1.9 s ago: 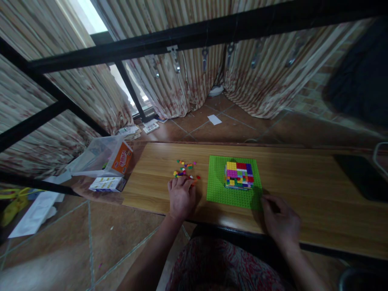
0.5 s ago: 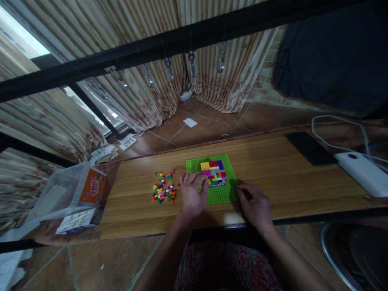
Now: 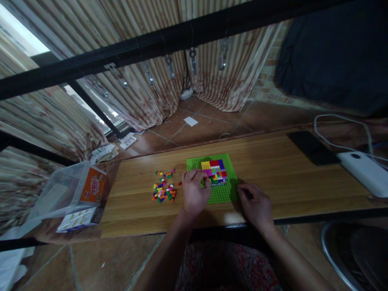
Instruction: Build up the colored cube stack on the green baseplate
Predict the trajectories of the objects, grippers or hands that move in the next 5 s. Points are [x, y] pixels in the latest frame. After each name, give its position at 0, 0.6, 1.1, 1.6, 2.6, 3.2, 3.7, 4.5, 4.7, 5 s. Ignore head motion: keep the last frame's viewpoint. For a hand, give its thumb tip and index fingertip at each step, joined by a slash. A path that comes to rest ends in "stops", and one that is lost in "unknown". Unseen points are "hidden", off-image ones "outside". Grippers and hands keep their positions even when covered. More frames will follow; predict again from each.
left hand: [206, 179]/[209, 179] [208, 178]/[210, 178] [207, 177]/[206, 176] [202, 186]/[201, 182] [172, 202]/[173, 202] [172, 199]/[175, 200] [195, 188]/[199, 190] [206, 177]/[211, 175] stops

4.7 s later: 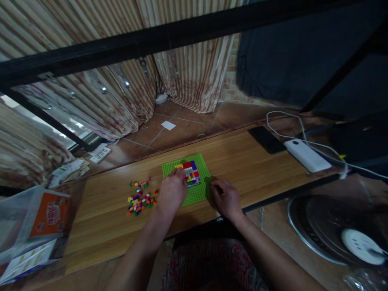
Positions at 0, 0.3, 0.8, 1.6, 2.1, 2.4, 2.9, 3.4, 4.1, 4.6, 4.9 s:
left hand: [180, 181]/[185, 178] [180, 182]/[183, 178] [181, 176]/[179, 176] [181, 178]/[178, 176] [152, 213]/[155, 210] [148, 212]/[151, 208] [155, 203]/[158, 204] [179, 190]/[178, 188] [184, 182]/[187, 180] [185, 181]/[188, 178] [185, 181]/[190, 181]

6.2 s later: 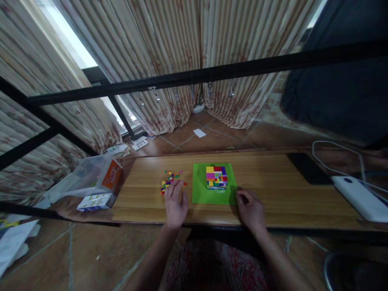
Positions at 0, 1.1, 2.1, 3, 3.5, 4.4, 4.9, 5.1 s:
left hand: [184, 192]/[184, 182] [151, 196]/[153, 192] stops
right hand: [238, 194]/[236, 194] [183, 195]/[181, 197] [217, 182]/[216, 181] [217, 180]/[215, 181] [188, 196]/[183, 196] [190, 191]/[186, 191] [213, 181]/[210, 180] [213, 181]/[211, 180]

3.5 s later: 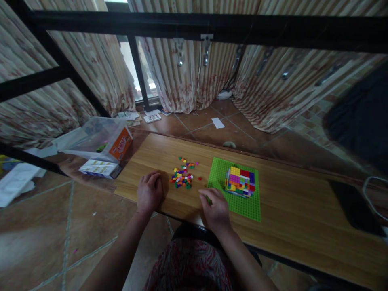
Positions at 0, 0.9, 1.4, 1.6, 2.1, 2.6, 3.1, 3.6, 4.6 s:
right hand: [203, 194]/[197, 192] [207, 190]/[202, 189] [238, 187]/[234, 185] [238, 187]/[235, 185] [239, 186]/[238, 186] [238, 188]/[235, 188] [209, 194]/[204, 192] [189, 180]/[185, 182] [213, 194]/[209, 193]

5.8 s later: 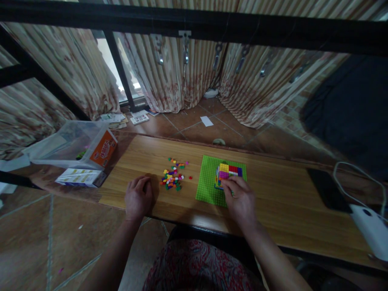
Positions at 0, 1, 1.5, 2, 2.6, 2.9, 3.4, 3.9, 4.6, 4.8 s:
small green brick: [179, 188] [179, 188] [179, 188] [179, 188] [179, 188] [179, 188] [179, 188] [179, 188] [180, 191] [192, 192]
small white brick: [182, 177] [182, 177] [182, 178] [188, 186] [221, 174] [220, 174] hidden hidden hidden hidden
right hand: [224, 184]/[219, 184] [198, 202]/[192, 201] [184, 180]/[181, 179] [189, 185]/[184, 186] [223, 181]/[216, 180] [221, 181]/[214, 182] [222, 184]/[218, 184] [216, 190]/[211, 185] [179, 192]/[180, 192] [191, 195]/[191, 194]

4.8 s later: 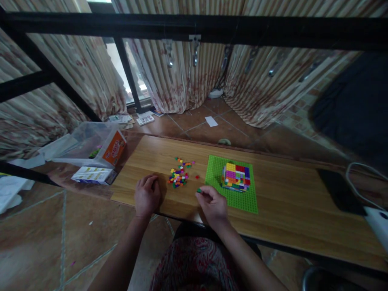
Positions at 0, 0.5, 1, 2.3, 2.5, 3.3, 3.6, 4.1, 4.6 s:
small green brick: [199, 191] [207, 190] [216, 190] [248, 185] hidden hidden hidden hidden hidden
left hand: [157, 182]/[158, 178] [156, 182]/[158, 179] [157, 181]/[158, 179] [215, 193]/[217, 183] [241, 197]/[245, 184] [238, 191]/[249, 183] [234, 191]/[249, 183] [224, 185]/[233, 172] [189, 178]/[191, 175]
right hand: [198, 194]/[197, 193] [197, 189]/[193, 190] [220, 192]/[217, 190] [252, 188]/[250, 185] [251, 186]/[249, 184] [254, 185]/[247, 186] [252, 185]/[248, 186] [265, 190]/[257, 191] [267, 201]/[263, 201]

